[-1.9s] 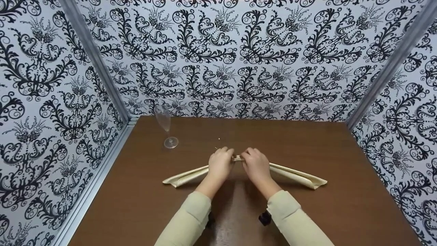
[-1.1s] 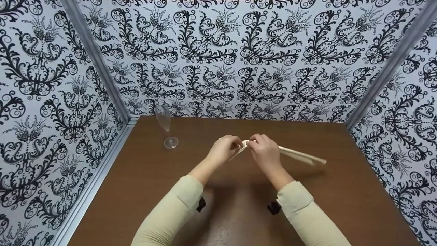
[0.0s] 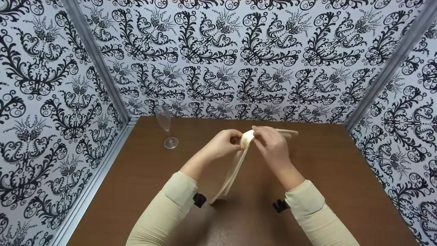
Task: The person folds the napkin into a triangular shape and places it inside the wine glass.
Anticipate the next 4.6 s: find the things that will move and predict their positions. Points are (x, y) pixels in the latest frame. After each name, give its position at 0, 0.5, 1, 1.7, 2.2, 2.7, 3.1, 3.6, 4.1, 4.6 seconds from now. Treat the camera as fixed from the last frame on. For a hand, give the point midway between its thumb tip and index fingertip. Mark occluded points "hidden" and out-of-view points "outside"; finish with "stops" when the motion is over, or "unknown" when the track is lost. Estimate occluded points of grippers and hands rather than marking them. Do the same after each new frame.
cream rolled cloth napkin: (247, 139) (248, 144) (249, 146) (249, 148) (249, 152) (247, 154) (243, 154) (241, 152) (245, 154) (248, 156)
left hand: (245, 146) (248, 145) (250, 145) (250, 149) (249, 143) (248, 138) (241, 134) (238, 133) (243, 138) (246, 140)
right hand: (256, 138) (260, 139) (247, 147) (246, 150) (245, 158) (243, 165) (243, 176) (247, 176) (249, 159) (245, 153)

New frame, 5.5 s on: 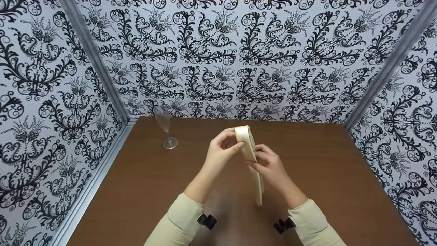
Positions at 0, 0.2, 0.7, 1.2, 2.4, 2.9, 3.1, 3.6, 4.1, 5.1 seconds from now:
cream rolled cloth napkin: (251, 156) (252, 157) (262, 152) (265, 149) (263, 154) (262, 153) (262, 152) (265, 149) (266, 147) (271, 146)
clear stemmed wine glass: (165, 127) (165, 127) (165, 127) (165, 127) (166, 126) (169, 126) (170, 126) (175, 129) (184, 136) (211, 146)
left hand: (243, 141) (237, 141) (211, 140) (181, 133) (166, 119) (167, 123) (169, 123) (176, 123) (183, 123) (210, 135)
right hand: (249, 162) (250, 162) (260, 155) (263, 152) (260, 157) (259, 155) (260, 154) (263, 149) (264, 148) (268, 146)

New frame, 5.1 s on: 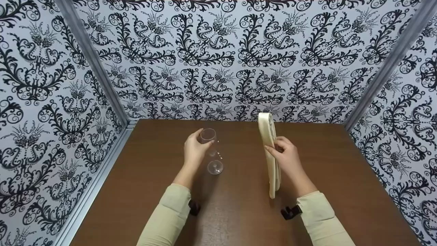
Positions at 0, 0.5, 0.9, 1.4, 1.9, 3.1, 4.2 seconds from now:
cream rolled cloth napkin: (270, 148) (272, 147) (277, 146) (281, 143) (280, 142) (262, 131) (260, 132)
clear stemmed wine glass: (211, 148) (227, 152) (240, 157) (246, 161) stops
left hand: (209, 137) (228, 142) (242, 145) (249, 148) (247, 146) (252, 133) (253, 135)
right hand: (268, 148) (270, 147) (275, 144) (279, 143) (277, 143) (269, 143) (268, 135)

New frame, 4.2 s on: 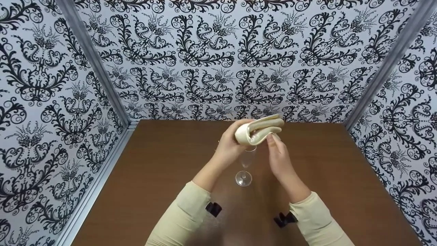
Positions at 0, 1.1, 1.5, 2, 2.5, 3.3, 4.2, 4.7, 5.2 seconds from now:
cream rolled cloth napkin: (259, 131) (263, 126) (267, 113) (277, 103) (276, 100) (266, 103) (263, 108) (263, 106) (266, 105)
left hand: (253, 134) (260, 145) (248, 143) (246, 146) (250, 149) (254, 149) (254, 149) (256, 146) (256, 142)
right hand: (268, 134) (262, 136) (264, 133) (269, 130) (267, 127) (260, 128) (260, 132) (260, 127) (262, 124)

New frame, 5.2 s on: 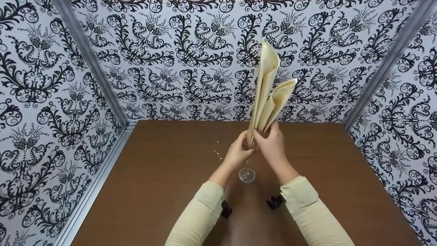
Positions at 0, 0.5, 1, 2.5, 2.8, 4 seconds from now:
cream rolled cloth napkin: (266, 106) (265, 105) (264, 105) (260, 110) (259, 111) (255, 114)
right hand: (262, 125) (263, 125) (258, 126) (255, 127) (254, 128) (253, 130)

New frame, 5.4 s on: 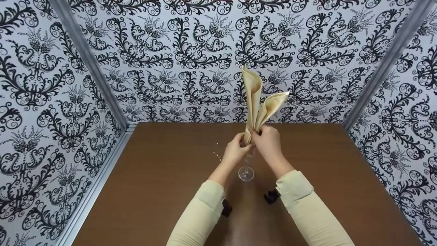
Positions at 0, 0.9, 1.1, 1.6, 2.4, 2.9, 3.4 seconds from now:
cream rolled cloth napkin: (256, 119) (258, 121) (256, 120) (253, 119) (253, 120) (252, 124) (249, 134)
left hand: (252, 141) (252, 142) (252, 142) (251, 141) (253, 132) (248, 125) (242, 126)
right hand: (252, 131) (253, 133) (252, 132) (252, 130) (259, 129) (261, 129) (266, 131)

